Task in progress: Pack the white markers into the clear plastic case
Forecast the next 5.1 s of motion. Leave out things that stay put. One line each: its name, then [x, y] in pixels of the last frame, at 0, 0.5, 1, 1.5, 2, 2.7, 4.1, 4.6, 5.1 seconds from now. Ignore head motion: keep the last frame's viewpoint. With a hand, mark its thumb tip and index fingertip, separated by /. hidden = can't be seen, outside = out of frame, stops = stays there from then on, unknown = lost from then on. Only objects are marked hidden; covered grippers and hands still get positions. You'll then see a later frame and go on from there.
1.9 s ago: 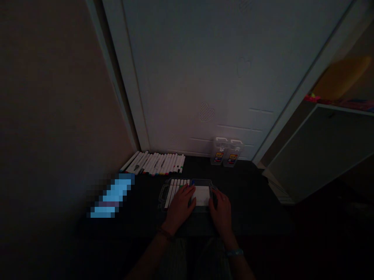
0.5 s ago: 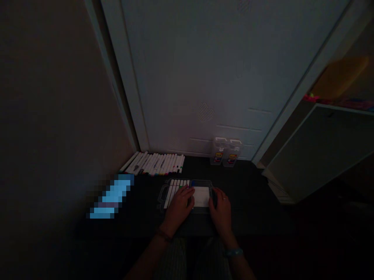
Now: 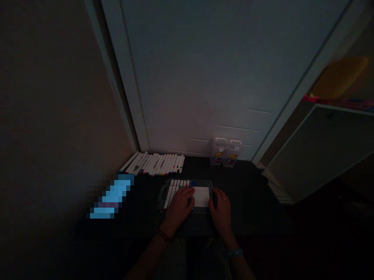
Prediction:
right hand: [213, 199]/[213, 189] [213, 199]/[213, 189] [213, 199]/[213, 190] [212, 199]/[213, 190] [213, 199]/[213, 190] [213, 199]/[213, 190] [213, 199]/[212, 190] [216, 197]/[215, 197] [216, 197]/[214, 196]

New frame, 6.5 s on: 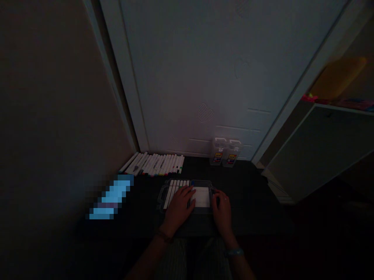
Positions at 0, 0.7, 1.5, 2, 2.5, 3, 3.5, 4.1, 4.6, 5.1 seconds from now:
left hand: [194, 200]/[198, 191] [194, 199]/[198, 191] [194, 199]/[198, 191] [194, 200]/[198, 191] [194, 199]/[198, 191] [194, 199]/[198, 191] [194, 200]/[198, 191] [194, 200]/[198, 191] [184, 195]/[189, 191] [180, 209]/[182, 192]
right hand: [215, 197]/[213, 198] [217, 197]/[214, 194] [215, 197]/[212, 198] [215, 197]/[213, 198] [215, 198]/[213, 199] [215, 198]/[213, 198] [215, 198]/[213, 198] [216, 197]/[213, 196] [215, 197]/[213, 197] [209, 201]/[209, 191]

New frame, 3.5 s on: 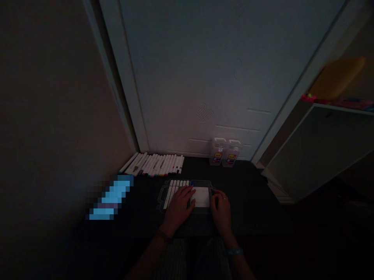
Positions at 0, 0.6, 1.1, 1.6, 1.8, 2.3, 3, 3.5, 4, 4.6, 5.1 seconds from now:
white marker with green band: [181, 165] [181, 165] [181, 165] [181, 165] [181, 165] [181, 165] [181, 165] [181, 164] [187, 168] [192, 159] [192, 179]
left hand: [194, 200]/[197, 191] [194, 200]/[198, 191] [183, 195]/[189, 191] [179, 209]/[182, 192] [183, 216]/[182, 192] [182, 217]/[183, 196] [181, 169]/[180, 170] [183, 172]/[182, 168] [184, 172]/[185, 170] [187, 168]/[189, 168] [183, 186]/[187, 182]
right hand: [214, 198]/[212, 199] [216, 197]/[213, 196] [214, 197]/[212, 197] [209, 201]/[209, 191] [193, 219]/[192, 198] [194, 217]/[192, 202] [206, 203]/[201, 201] [207, 200]/[202, 200] [196, 212]/[195, 198] [191, 216]/[192, 197] [203, 191]/[206, 176]

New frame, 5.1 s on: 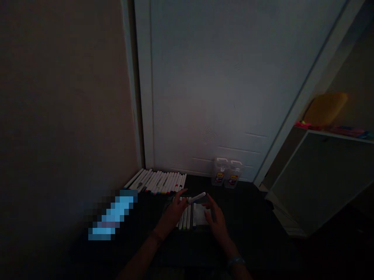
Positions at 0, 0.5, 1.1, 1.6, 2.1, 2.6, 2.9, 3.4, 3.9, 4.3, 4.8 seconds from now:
white marker with green band: [195, 198] [196, 208] [194, 205] [194, 211] [203, 207] [203, 208] [203, 210] [196, 212] [195, 210] stops
left hand: [186, 205]/[189, 202] [187, 205]/[191, 205] [183, 201]/[185, 204] [185, 203]/[187, 205] [185, 205]/[185, 204] [189, 226]/[190, 214] [191, 230]/[192, 201] [187, 214]/[189, 211] [185, 212]/[188, 209] stops
right hand: [206, 211]/[209, 196] [212, 208]/[212, 205] [206, 212]/[205, 208] [200, 219]/[199, 214] [212, 209]/[210, 207] [212, 209]/[208, 207] [213, 208]/[210, 209] [209, 211]/[205, 209] [209, 212]/[207, 207] stops

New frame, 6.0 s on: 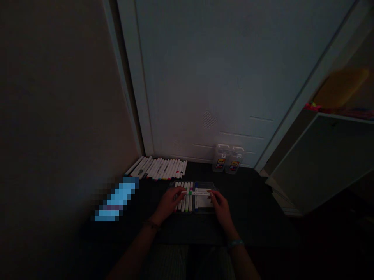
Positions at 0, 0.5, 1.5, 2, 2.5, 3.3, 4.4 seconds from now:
white marker with green band: [196, 193] [196, 193] [196, 195] [196, 195] [195, 194] [201, 199] [199, 198]
left hand: [185, 194]/[187, 193] [185, 194]/[186, 193] [187, 198]/[187, 194] [186, 196]/[188, 193] [186, 195]/[188, 193] [201, 199]/[199, 196] [196, 190]/[190, 178]
right hand: [213, 195]/[208, 192] [212, 195]/[208, 191] [210, 196]/[207, 195] [208, 198]/[206, 194] [207, 198]/[205, 194] [203, 202]/[200, 198] [202, 207]/[199, 196]

